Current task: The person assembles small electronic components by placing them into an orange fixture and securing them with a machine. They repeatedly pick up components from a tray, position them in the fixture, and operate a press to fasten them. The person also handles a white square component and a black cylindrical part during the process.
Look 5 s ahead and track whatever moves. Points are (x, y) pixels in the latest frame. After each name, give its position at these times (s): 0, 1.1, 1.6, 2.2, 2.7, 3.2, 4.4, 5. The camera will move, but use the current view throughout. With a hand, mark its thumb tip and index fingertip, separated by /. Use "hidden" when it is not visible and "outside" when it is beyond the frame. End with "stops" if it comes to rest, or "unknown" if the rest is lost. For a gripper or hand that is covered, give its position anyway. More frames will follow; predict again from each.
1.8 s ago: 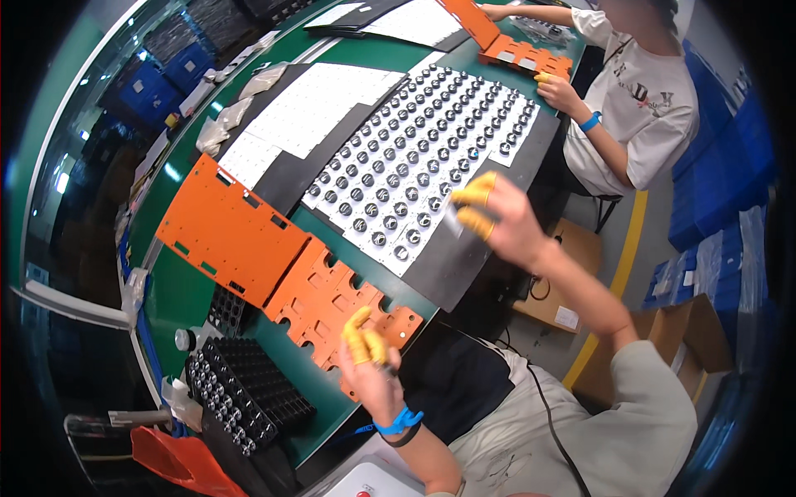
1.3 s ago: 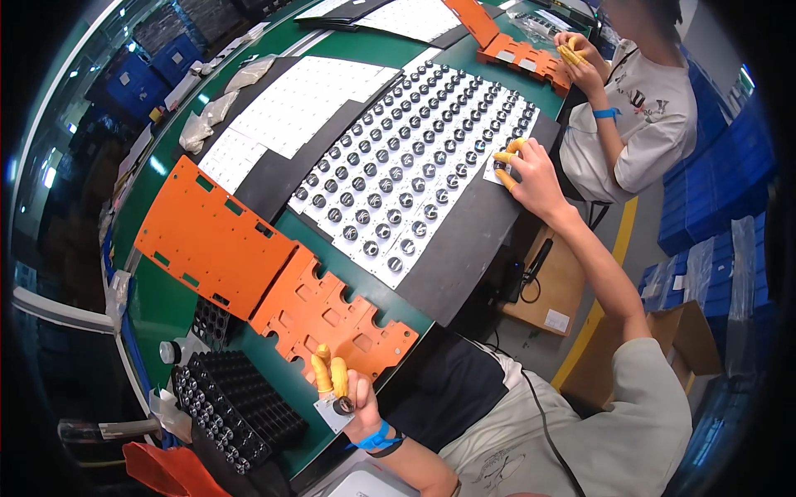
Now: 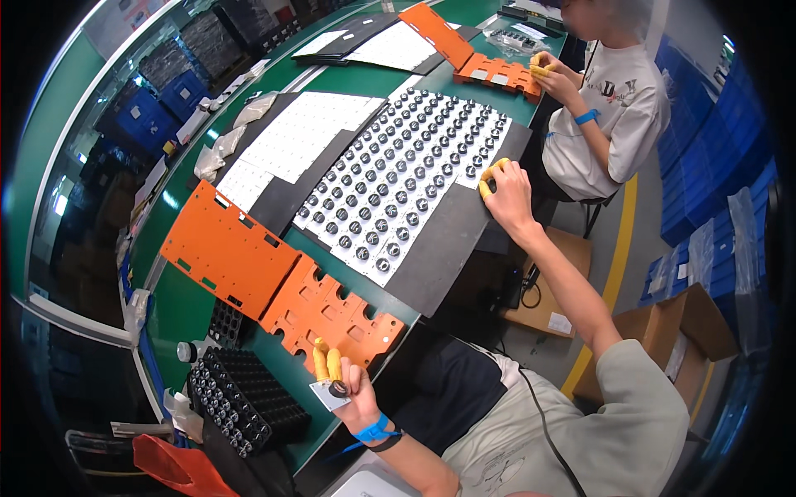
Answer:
white square board with black knob: (490, 184) (471, 171) stops
white square board with black knob: (332, 393) (375, 365) (470, 197) (466, 190) (460, 184) stops
left hand: (318, 373)/(313, 339) (362, 325)/(365, 304) (372, 352)/(313, 344) (372, 356)/(304, 355) (378, 358)/(309, 354) (385, 354)/(321, 350) stops
right hand: (485, 184)/(488, 178) (394, 368)/(386, 342) (482, 201)/(478, 184) (474, 190)/(471, 178) (417, 252)/(400, 240) (289, 179)/(297, 155) (305, 157)/(310, 156) (325, 167)/(322, 164)

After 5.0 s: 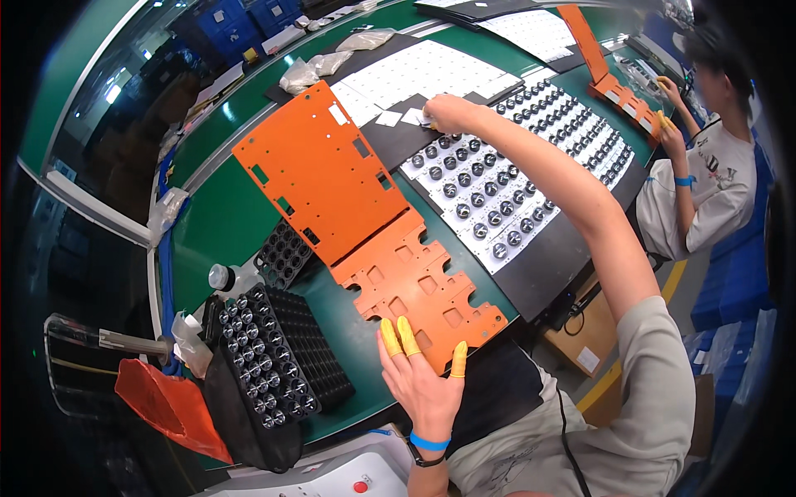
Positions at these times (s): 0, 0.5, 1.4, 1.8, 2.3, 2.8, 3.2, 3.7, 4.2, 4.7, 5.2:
left hand: (463, 345)/(401, 322) (461, 346)/(404, 323) (380, 247)/(408, 244) (388, 255)/(418, 248) (395, 255)/(431, 248) (393, 249)/(434, 244) (393, 245)/(433, 241) (386, 245)/(425, 235) (383, 249)/(414, 239) (398, 248)/(429, 247) (402, 248)/(432, 247)
right hand: (438, 124)/(434, 119) (434, 108)/(431, 102) (400, 147)/(401, 128) (412, 125)/(411, 119) (385, 128)/(391, 128) (386, 120)/(383, 114) (385, 125)/(387, 123) (397, 118)/(385, 100) (418, 250)/(407, 235) (432, 105)/(434, 95) (422, 110)/(427, 105)

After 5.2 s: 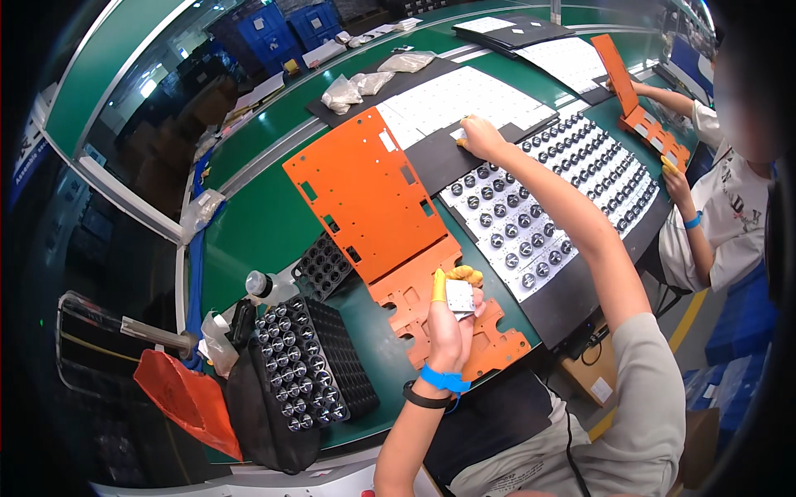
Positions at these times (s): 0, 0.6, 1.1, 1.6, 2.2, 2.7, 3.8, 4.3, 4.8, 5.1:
stack of white square boards: (460, 297) (459, 293) (458, 292) (457, 293) (460, 282) (415, 355) (416, 385) (412, 388) (415, 407) (422, 402)
black cylindrical knob: hidden hidden hidden hidden hidden hidden (392, 371) (433, 372) (449, 386) (460, 380)
left hand: (438, 271)/(467, 272) (438, 266)/(468, 266) (437, 265)/(467, 265) (436, 267)/(467, 265) (437, 258)/(466, 250) (387, 330)/(404, 314) (388, 372)/(407, 348) (411, 382)/(408, 344) (441, 402)/(423, 365) (450, 394)/(436, 358)
right hand: (462, 136)/(467, 132) (474, 122)/(470, 121) (494, 144)/(480, 140) (481, 138)/(475, 130) (477, 155)/(458, 138) (434, 358)/(388, 339) (398, 387)/(400, 361) (449, 377)/(438, 358) (463, 392)/(457, 375) (474, 387)/(472, 369)

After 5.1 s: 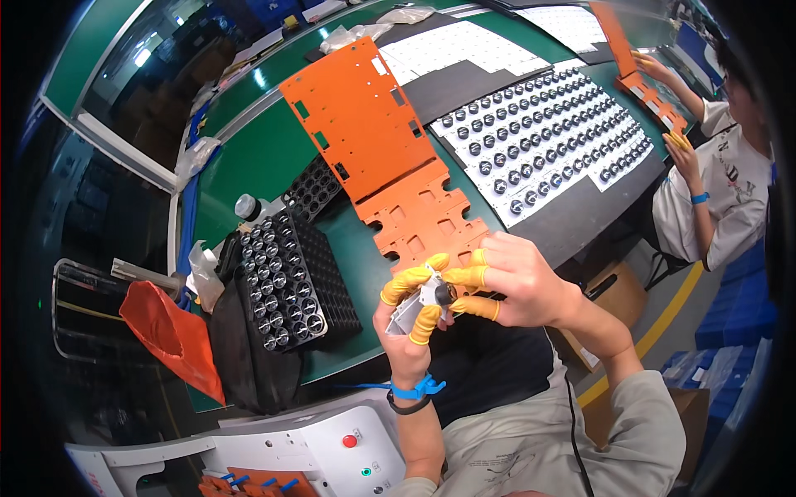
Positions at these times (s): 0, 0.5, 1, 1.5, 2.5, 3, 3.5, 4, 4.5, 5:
stack of white square boards: (404, 317) (426, 317) (431, 311) (430, 306) (417, 298) (417, 300) (414, 298) (428, 295) (425, 297) (404, 345)
black cylindrical knob: (445, 294) (469, 294) (472, 289) (473, 290) (452, 279) (452, 281) (451, 277) hidden hidden hidden
white square board: (432, 292) (455, 295) (457, 289) (459, 292) (445, 284) (445, 287) (444, 284) (446, 177) (443, 187) (443, 188)
left hand: (434, 306)/(421, 270) (468, 314)/(442, 281) (467, 302)/(441, 274) (450, 300)/(445, 270) (427, 283)/(431, 266) (431, 285)/(428, 265) (425, 279)/(428, 263) (417, 273)/(433, 251) (408, 278)/(434, 268) (395, 347)/(396, 311)
right hand: (461, 306)/(457, 281) (484, 305)/(475, 276) (487, 304)/(480, 275) (489, 312)/(482, 277) (465, 292)/(458, 265) (465, 286)/(457, 269) (462, 292)/(451, 267) (455, 175)/(474, 181) (463, 172)/(470, 173) (302, 276)/(309, 251)

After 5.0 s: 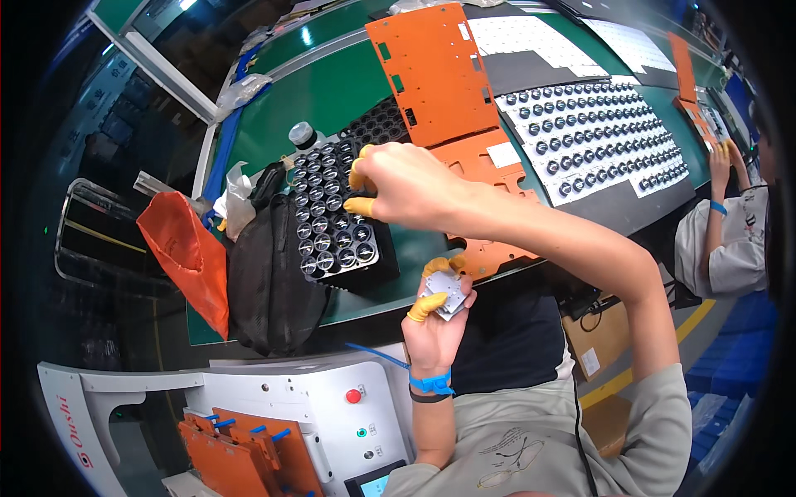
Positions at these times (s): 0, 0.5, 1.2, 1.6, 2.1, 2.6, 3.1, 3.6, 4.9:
stack of white square boards: (444, 296) (444, 299) (432, 303) (451, 306) (451, 291) (470, 278) (466, 256) (467, 253) (462, 223)
black cylindrical knob: hidden (347, 202) (468, 275) (487, 279) (479, 275) (503, 254) hidden hidden hidden
white square board: hidden hidden (455, 282) (471, 288) (466, 278) (493, 261) (511, 184) (513, 190) (514, 183)
orange hinged fixture: (689, 104) (689, 104) (689, 104) (689, 104) (689, 104) (689, 104) (689, 104) (689, 104) (624, 329)
left hand: (436, 296)/(441, 261) (411, 280)/(454, 272) (462, 297)/(433, 263) (479, 300)/(452, 266) (454, 277)/(456, 250) (475, 258)/(475, 238) (484, 233)/(476, 221) (489, 232)/(481, 221) (483, 222)/(473, 202)
right hand: (356, 206)/(367, 184) (345, 212)/(357, 191) (484, 286)/(471, 262) (498, 290)/(479, 262) (501, 287)/(482, 265) (509, 268)/(505, 237) (518, 183)/(544, 197) (523, 188)/(543, 192) (600, 360)/(602, 372)

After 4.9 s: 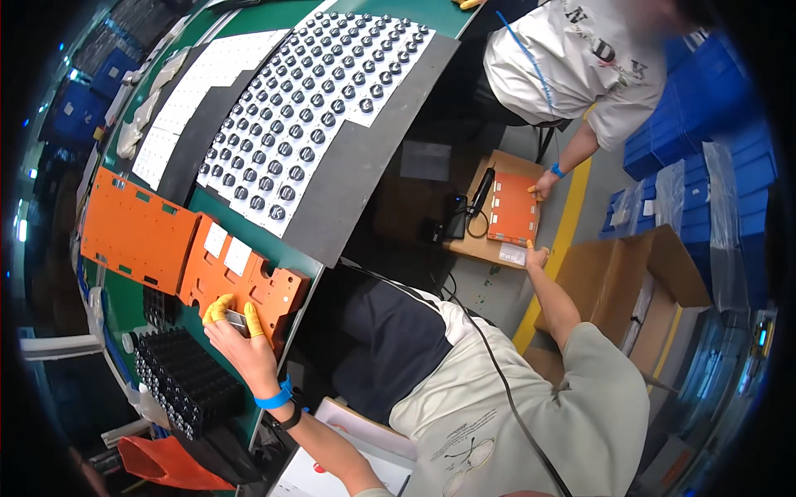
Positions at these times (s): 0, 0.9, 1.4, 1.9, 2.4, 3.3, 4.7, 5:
stack of white square boards: (236, 322) (243, 309) (242, 319) (226, 360) stops
orange hinged fixture: (515, 207) (526, 191) (530, 202) (467, 211) (287, 495) outside outside hidden
left hand: (249, 306)/(229, 300) (253, 305)/(232, 295) (258, 297)/(213, 293) (301, 355)/(264, 315) outside/(281, 487) outside outside unknown
right hand: (525, 241)/(537, 246) (531, 214)/(532, 216) (556, 215)/(548, 207) (530, 237)/(520, 199) (351, 370)/(318, 348) (298, 428)/(300, 437) (192, 483)/(201, 482) outside

